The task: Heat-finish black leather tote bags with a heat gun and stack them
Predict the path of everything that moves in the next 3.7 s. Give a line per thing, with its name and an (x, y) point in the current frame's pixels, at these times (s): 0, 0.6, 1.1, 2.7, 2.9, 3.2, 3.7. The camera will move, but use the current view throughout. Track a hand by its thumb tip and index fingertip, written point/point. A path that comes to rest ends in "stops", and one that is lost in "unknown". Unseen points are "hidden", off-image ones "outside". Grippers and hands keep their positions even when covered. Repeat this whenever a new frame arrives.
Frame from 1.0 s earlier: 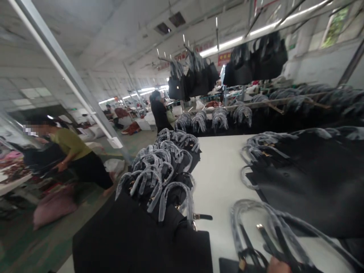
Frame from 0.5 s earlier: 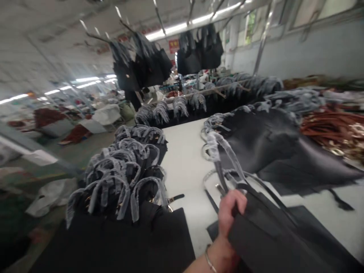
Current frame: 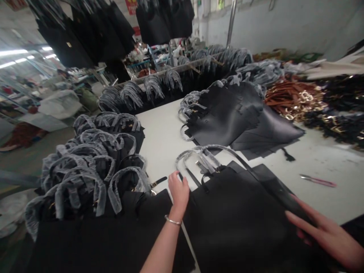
black handheld heat gun: (295, 210) (245, 207) (233, 197) (206, 210) (213, 194) (232, 197) (229, 198)
black leather tote bag with wrapped handles: (242, 224) (246, 218) (246, 218) (246, 218) (246, 218) (246, 218) (239, 211)
left hand: (188, 178)/(187, 175) (228, 222)/(225, 207) (229, 224)/(226, 208) (228, 230)/(231, 226) unknown
right hand: (281, 209)/(281, 197) (233, 199)/(233, 190) (227, 196)/(229, 185) (197, 212)/(195, 198) (202, 197)/(205, 182) (226, 202)/(232, 188) (223, 203)/(227, 187)

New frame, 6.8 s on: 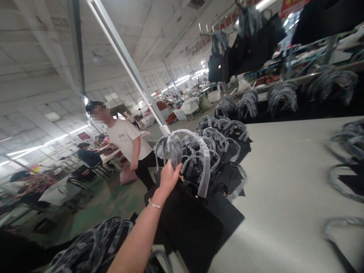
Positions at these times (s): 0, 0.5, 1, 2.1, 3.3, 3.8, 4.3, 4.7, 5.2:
black leather tote bag with wrapped handles: (185, 224) (172, 215) (179, 216) stops
left hand: (181, 166)/(176, 162) (200, 205)/(188, 196) (259, 250)/(256, 233) unknown

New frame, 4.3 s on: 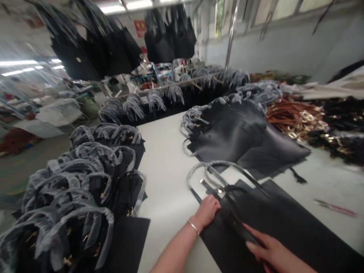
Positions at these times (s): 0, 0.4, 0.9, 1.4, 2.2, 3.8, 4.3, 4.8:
black handheld heat gun: (246, 234) (249, 238) (244, 234) (271, 229) (311, 218) hidden hidden (283, 254)
left hand: (220, 205)/(218, 209) (239, 255)/(240, 247) (242, 259)/(245, 255) (241, 247)/(242, 245) (264, 250)/(262, 230) unknown
right hand: (247, 241)/(243, 226) (247, 242)/(243, 227) (236, 237)/(234, 222) (265, 229)/(262, 213) (289, 194)/(289, 198) unknown

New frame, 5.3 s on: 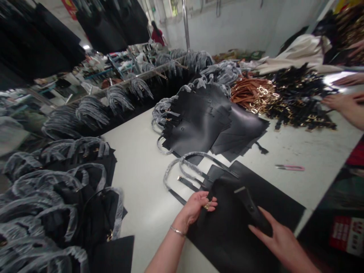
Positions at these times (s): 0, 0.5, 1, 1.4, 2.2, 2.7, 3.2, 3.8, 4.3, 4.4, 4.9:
black handheld heat gun: (255, 215) (231, 208) (242, 205) (238, 208) (256, 218) (247, 204) (245, 211) (244, 213) (232, 201) (239, 203) (331, 233)
black leather tote bag with wrapped handles: (239, 220) (234, 203) (237, 219) (240, 198) (237, 218) (239, 220) (242, 219) (239, 220) (237, 221) stops
left hand: (212, 200)/(211, 196) (215, 199)/(218, 193) (222, 199)/(223, 195) (219, 200)/(221, 193) (226, 207)/(223, 201) (225, 209)/(223, 202) (225, 209)/(224, 202) (225, 209)/(224, 200) (222, 207)/(220, 199) (217, 206)/(214, 197) (229, 178)/(233, 171)
right hand: (252, 223)/(254, 208) (238, 228)/(226, 201) (237, 217)/(231, 195) (241, 225)/(224, 205) (247, 227)/(242, 200) (239, 213)/(236, 198) (237, 218)/(233, 206) (240, 223)/(235, 206) (228, 209)/(225, 190) (234, 212)/(232, 192) (318, 232)/(321, 219)

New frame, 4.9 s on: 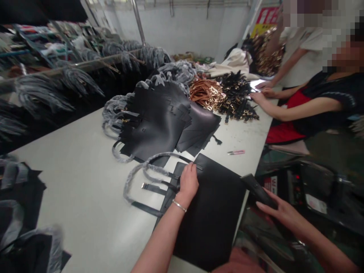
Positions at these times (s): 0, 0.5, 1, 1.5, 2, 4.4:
black handheld heat gun: (263, 197) (263, 197) (236, 184) (228, 184) (209, 164) (290, 179)
black leather tote bag with wrapped handles: (205, 212) (205, 208) (205, 201) (204, 199) (204, 197) (217, 194)
left hand: (194, 174)/(197, 166) (196, 165)/(198, 165) (200, 168)/(200, 169) (192, 162)/(194, 157) (190, 167)/(192, 158) (174, 201)/(182, 197)
right hand: (256, 200)/(258, 188) (259, 200)/(257, 192) (232, 188)/(234, 180) (224, 186)/(225, 176) (203, 161)/(202, 161) (292, 185)/(291, 175)

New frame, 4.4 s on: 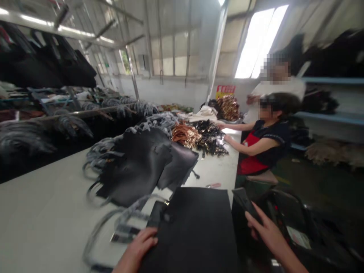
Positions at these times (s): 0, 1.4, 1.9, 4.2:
black handheld heat gun: (249, 208) (187, 217) (175, 231) hidden
black leather tote bag with wrapped handles: (193, 235) (177, 264) stops
left hand: (146, 250)/(157, 245) outside/(182, 253) outside/(183, 256) outside/(181, 268)
right hand: (247, 213)/(251, 204) (177, 216)/(178, 207) (169, 237)/(169, 228) unknown

